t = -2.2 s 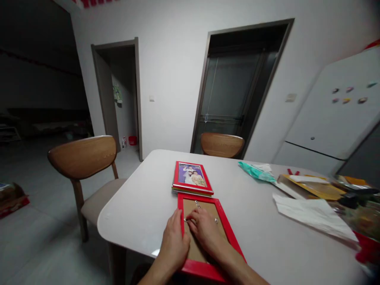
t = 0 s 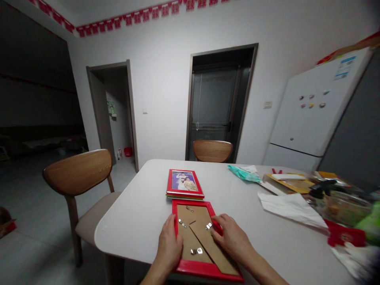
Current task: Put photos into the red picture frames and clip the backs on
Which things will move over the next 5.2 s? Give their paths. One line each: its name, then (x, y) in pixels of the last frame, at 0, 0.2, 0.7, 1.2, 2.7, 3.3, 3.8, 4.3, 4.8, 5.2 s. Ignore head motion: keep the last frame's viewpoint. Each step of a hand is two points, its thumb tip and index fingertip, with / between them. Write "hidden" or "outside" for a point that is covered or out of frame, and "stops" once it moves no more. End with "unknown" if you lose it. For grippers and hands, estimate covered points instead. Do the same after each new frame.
larger red picture frame: (198, 236) (198, 236) (198, 236) (201, 234) (212, 240) (206, 238) stops
brown backing board with stand: (198, 234) (198, 234) (195, 224) (146, 229) (142, 232) stops
photo of couple in red dress and suit: hidden hidden hidden (201, 234) (180, 236) (176, 227) (196, 222) (213, 234) (206, 234) (203, 236)
left hand: (177, 235)/(176, 215) (177, 236)/(175, 214) (180, 224)/(181, 220) (138, 222)/(138, 221) (162, 255)/(164, 232) (173, 251)/(183, 233) (184, 236)/(180, 219) (198, 284)/(199, 251) outside/(200, 269) outside/(196, 262)
right hand: (213, 227)/(210, 220) (204, 236)/(204, 230) (203, 231)/(199, 219) (218, 228)/(218, 217) (227, 228)/(226, 221) (212, 227)/(208, 216) (210, 215)/(206, 210) (219, 219)/(212, 210) (212, 217)/(211, 219) (211, 223)/(213, 217)

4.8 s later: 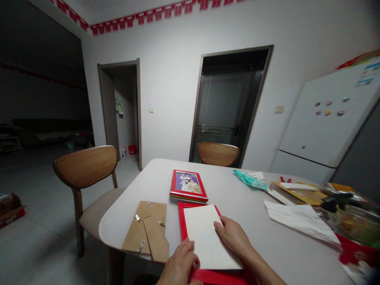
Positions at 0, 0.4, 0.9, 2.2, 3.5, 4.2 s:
larger red picture frame: (209, 241) (209, 241) (209, 241) (200, 234) (199, 238) (199, 238)
brown backing board with stand: (147, 230) (147, 230) (147, 226) (199, 235) stops
left hand: outside/(202, 270) outside/(198, 263) (131, 255)/(138, 233) (195, 281)/(197, 260) (189, 280)/(191, 258) outside/(190, 264)
right hand: (216, 221)/(214, 222) (214, 226)/(217, 220) (152, 252)/(153, 231) (211, 269)/(201, 258) (202, 232)/(198, 227) (193, 214)/(191, 214)

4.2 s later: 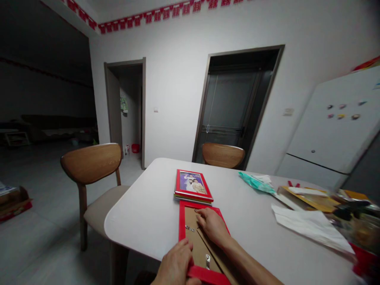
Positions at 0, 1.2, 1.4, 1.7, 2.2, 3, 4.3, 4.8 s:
larger red picture frame: (203, 240) (217, 231) (218, 231) (263, 245) (268, 245) stops
brown backing board with stand: (202, 239) (215, 226) (232, 232) (263, 245) (268, 245) hidden hidden hidden
photo of couple in red dress and suit: hidden hidden (221, 231) (263, 244) (268, 244) stops
smaller red picture frame: (193, 184) (193, 184) (193, 184) (193, 184) (193, 184) (209, 192) (200, 241) (199, 240)
brown backing board with stand: hidden hidden hidden hidden hidden (213, 217) (200, 240) (197, 237)
purple wedding photo with cream back: (193, 183) (193, 183) (193, 183) (193, 183) (193, 183) (206, 190) hidden hidden
right hand: (198, 215)/(196, 215) (215, 230)/(202, 230) (227, 232)/(222, 226) (279, 232)/(276, 224) (262, 220)/(260, 216) (220, 187)/(224, 181) (214, 232)/(209, 231) (181, 225)/(181, 228)

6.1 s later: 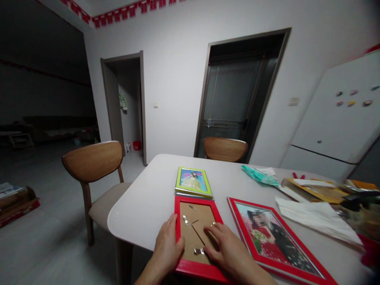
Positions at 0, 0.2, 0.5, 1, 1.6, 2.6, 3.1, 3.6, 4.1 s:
smaller red picture frame: (201, 234) (201, 234) (201, 234) (208, 234) (205, 230) (209, 236) stops
brown backing board with stand: (200, 232) (201, 233) (188, 217) (154, 224) stops
purple wedding photo with cream back: hidden hidden hidden (207, 233) (177, 217) (176, 213) (210, 229) (213, 231) (207, 233)
left hand: (179, 238)/(175, 216) (183, 237)/(178, 217) (172, 212)/(173, 215) (144, 219)/(142, 206) (177, 225)/(180, 205) (178, 237)/(181, 211) (188, 232)/(180, 212) (194, 270)/(195, 241) (142, 250)/(150, 227)
right hand: (209, 246)/(204, 229) (212, 239)/(205, 223) (205, 222)/(201, 210) (224, 222)/(223, 209) (220, 215)/(221, 202) (186, 208)/(181, 198) (222, 213)/(212, 205) (222, 216)/(215, 212) (211, 221)/(209, 217)

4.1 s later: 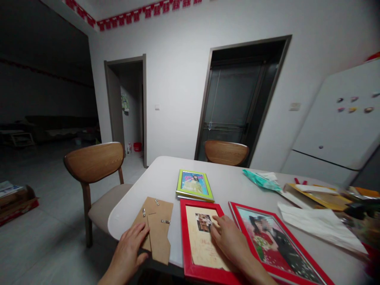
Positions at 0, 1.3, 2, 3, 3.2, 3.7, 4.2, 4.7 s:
smaller red picture frame: (209, 239) (208, 236) (207, 235) (207, 236) (206, 237) (206, 237) (206, 237) (201, 241)
brown backing board with stand: (152, 227) (207, 234) (206, 233) (207, 234) (205, 235) (205, 235) (205, 235) (201, 239)
left hand: (142, 253)/(151, 229) (208, 267)/(210, 248) outside/(203, 261) (207, 284)/(202, 264) (206, 284)/(201, 264) (204, 284)/(200, 261) outside/(200, 260) outside/(198, 252)
right hand: (213, 225)/(211, 220) (230, 262)/(219, 243) (222, 233)/(218, 230) (216, 284)/(205, 268) (214, 283)/(205, 269) (194, 224)/(190, 226) (195, 214)/(192, 213) (197, 204)/(199, 209)

